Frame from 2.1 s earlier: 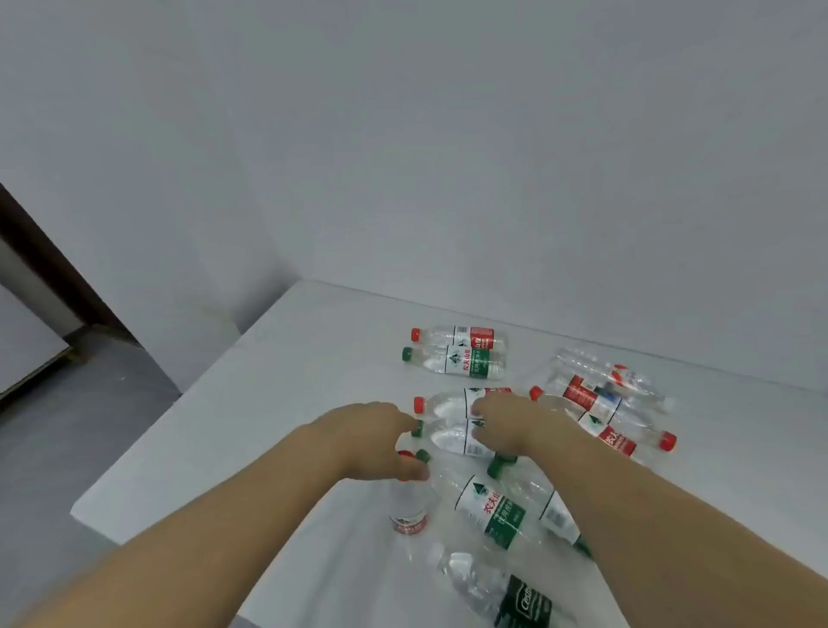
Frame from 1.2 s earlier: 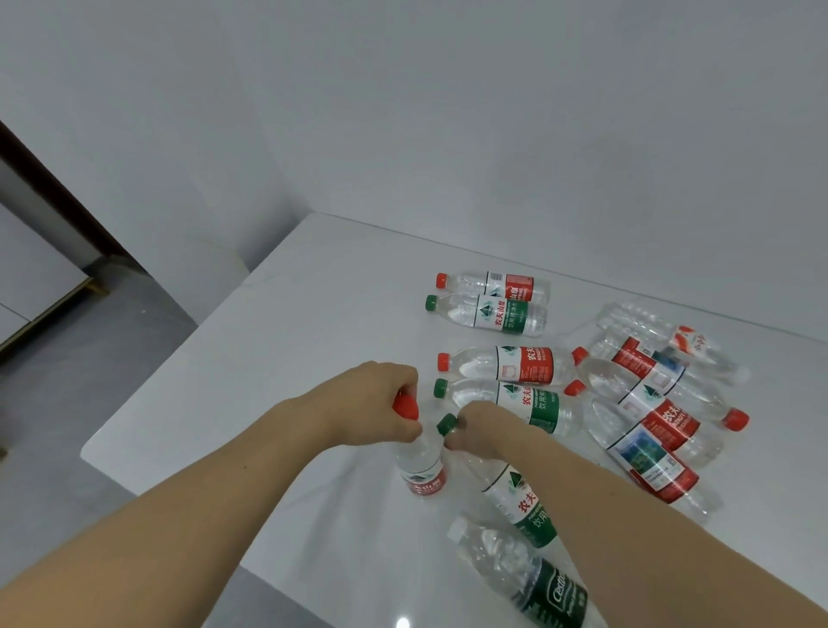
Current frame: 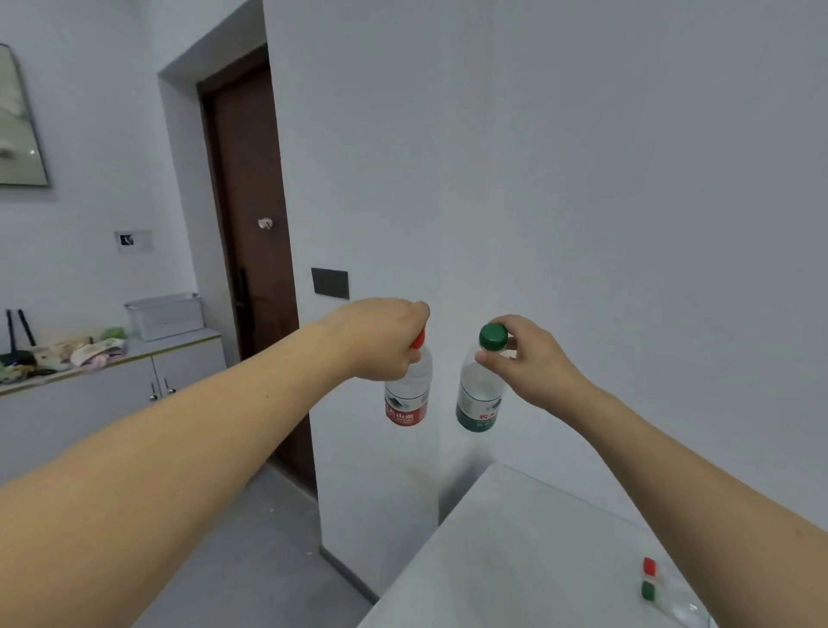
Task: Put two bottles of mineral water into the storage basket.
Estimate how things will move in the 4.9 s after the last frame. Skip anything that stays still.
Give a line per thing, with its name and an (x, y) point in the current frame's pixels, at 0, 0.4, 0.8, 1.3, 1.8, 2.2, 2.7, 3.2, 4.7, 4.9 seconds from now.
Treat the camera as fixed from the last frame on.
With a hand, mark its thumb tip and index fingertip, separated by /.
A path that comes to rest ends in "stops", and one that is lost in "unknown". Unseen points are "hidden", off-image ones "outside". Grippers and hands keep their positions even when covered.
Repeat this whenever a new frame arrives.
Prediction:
red-capped water bottle: (408, 387) (265, 362) (187, 334) (144, 312) (145, 284) (162, 269) (148, 265) (152, 287) (167, 301) (168, 302)
green-capped water bottle: (481, 386) (301, 351) (224, 318) (173, 305) (170, 281) (187, 267) (173, 261) (174, 285) (181, 299) (181, 299)
left hand: (417, 348)/(409, 332) (280, 327)/(272, 315) (200, 306)/(194, 299) (155, 291)/(149, 285) (156, 270)/(151, 264) (166, 256)/(160, 253) (149, 253)/(144, 251) (156, 274)/(151, 272) (172, 288)/(170, 287) (175, 279)/(175, 273)
right hand: (477, 351)/(482, 338) (319, 326)/(325, 315) (239, 302)/(241, 293) (186, 294)/(186, 286) (182, 273)/(182, 268) (192, 260)/(193, 254) (176, 253)/(178, 249) (172, 277)/(173, 274) (180, 286)/(187, 280) (185, 280)/(192, 274)

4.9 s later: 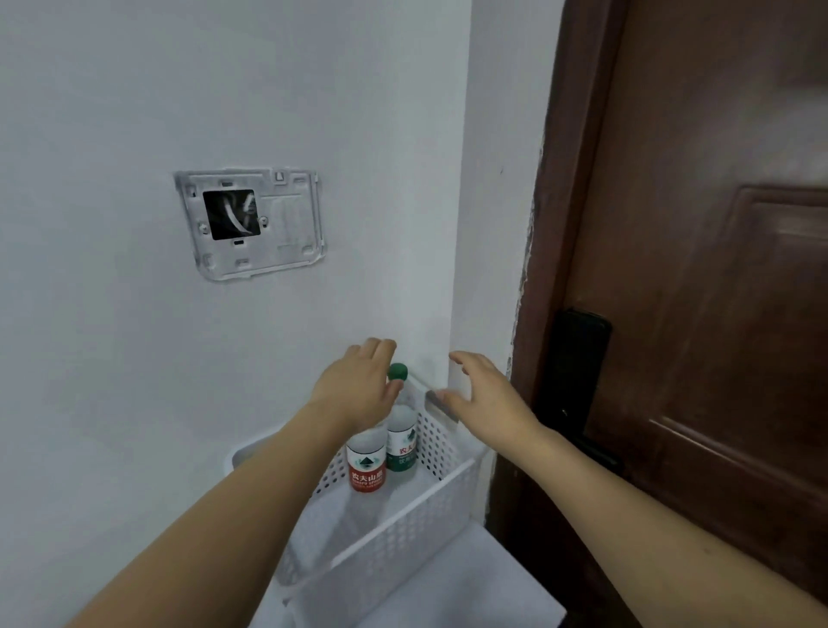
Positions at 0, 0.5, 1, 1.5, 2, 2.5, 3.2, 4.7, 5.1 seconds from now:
left hand: (400, 374)/(391, 343) (653, 411)/(634, 347) outside unknown
right hand: (438, 386)/(451, 348) (802, 471)/(808, 396) unknown

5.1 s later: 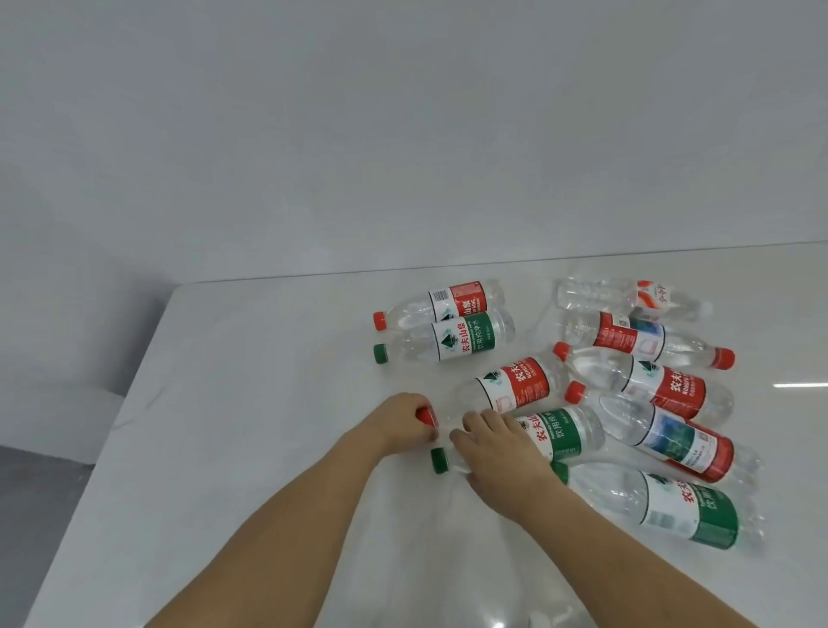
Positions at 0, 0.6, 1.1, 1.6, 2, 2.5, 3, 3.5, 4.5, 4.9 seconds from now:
red-capped water bottle: (498, 391) (396, 410) (146, 456) hidden hidden hidden hidden hidden hidden outside
green-capped water bottle: (524, 439) (518, 433) (330, 390) outside hidden hidden hidden hidden outside outside
left hand: (439, 433)/(434, 422) (336, 432)/(324, 433) (87, 406)/(42, 417) unknown
right hand: (470, 464)/(456, 430) (435, 446)/(435, 430) (244, 349)/(268, 323) unknown

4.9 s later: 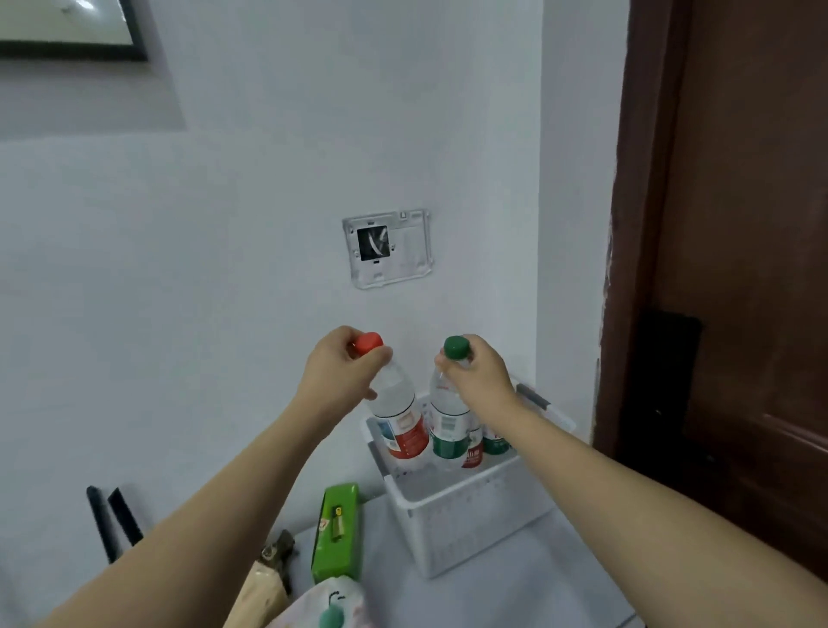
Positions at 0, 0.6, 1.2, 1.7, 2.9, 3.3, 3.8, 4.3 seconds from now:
red-capped water bottle: (395, 410) (398, 445) (396, 441) (402, 452) (402, 452) hidden hidden hidden
green-capped water bottle: (450, 409) (430, 430) (431, 430) (432, 436) (432, 436) hidden hidden hidden
left hand: (385, 348)/(373, 349) (400, 408)/(396, 402) (402, 414)/(395, 404) (410, 393)/(396, 370) outside unknown
right hand: (436, 353)/(445, 347) (410, 399)/(428, 389) (418, 408)/(426, 389) (461, 391)/(468, 350) unknown

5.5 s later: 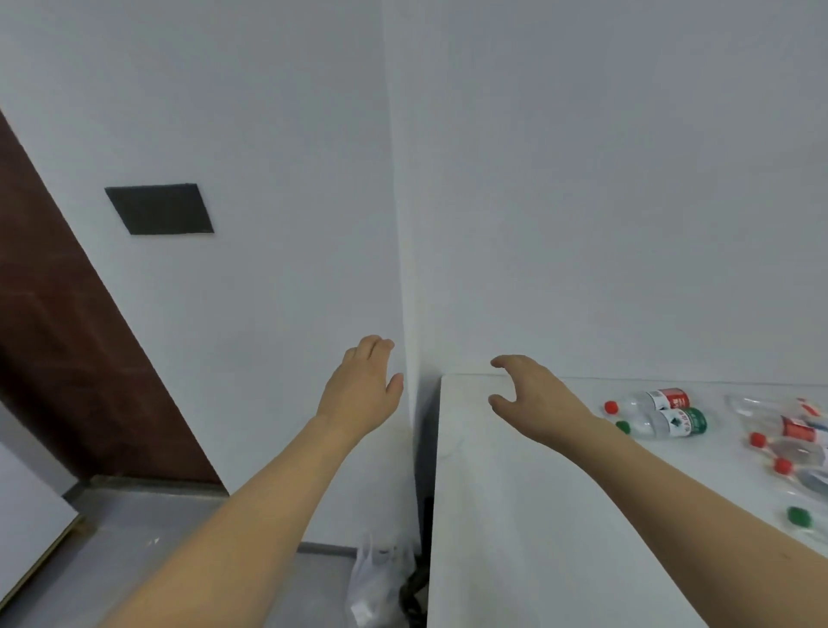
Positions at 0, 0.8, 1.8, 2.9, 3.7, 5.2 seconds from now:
green-capped water bottle: (665, 423) (665, 423) (668, 428) (670, 429) (747, 362) outside
red-capped water bottle: (651, 401) (651, 401) (646, 401) (680, 393) (797, 297) (122, 358)
left hand: (398, 370)/(388, 339) (650, 415)/(630, 414) (633, 426)/(631, 441) (629, 427)/(632, 438) (712, 314)/(694, 315) outside
right hand: (493, 391)/(494, 355) (775, 423)/(751, 396) (628, 415)/(609, 400) (646, 397)/(638, 387) (784, 252)/(780, 250) outside/(30, 154)

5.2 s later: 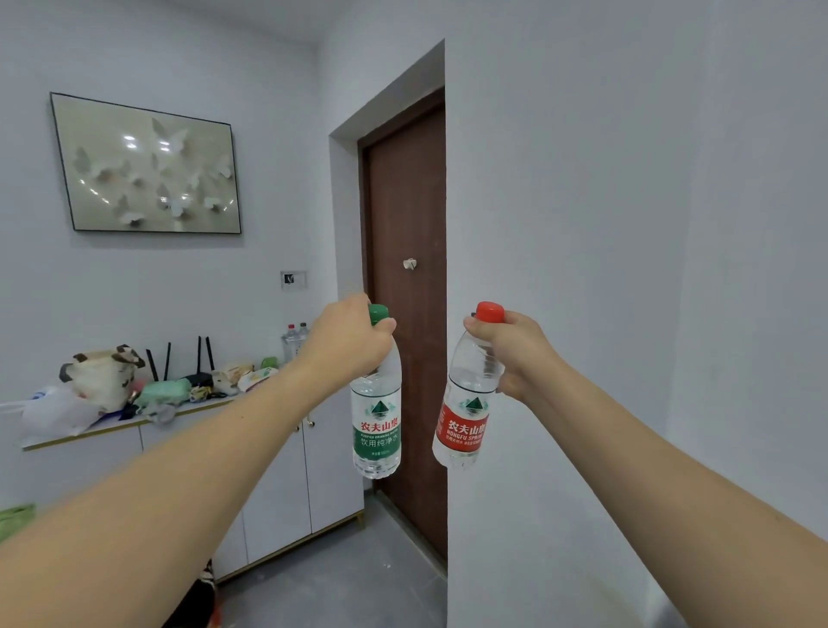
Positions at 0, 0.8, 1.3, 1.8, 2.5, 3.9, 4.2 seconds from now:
green-capped water bottle: (376, 401) (296, 340) (267, 329) (284, 303) (300, 305) (317, 336) (317, 336)
red-capped water bottle: (468, 392) (340, 342) (298, 333) (321, 303) (322, 308) (326, 333) (328, 334)
left hand: (385, 317)/(372, 322) (299, 298)/(290, 301) (270, 296)/(264, 297) (279, 280)/(273, 281) (300, 289)/(297, 290) (321, 328)/(319, 327) (321, 327)/(319, 327)
right hand: (461, 319)/(472, 315) (337, 305)/(342, 303) (297, 306)/(299, 305) (318, 283)/(321, 282) (320, 294)/(323, 293) (325, 327)/(325, 320) (325, 327)/(330, 320)

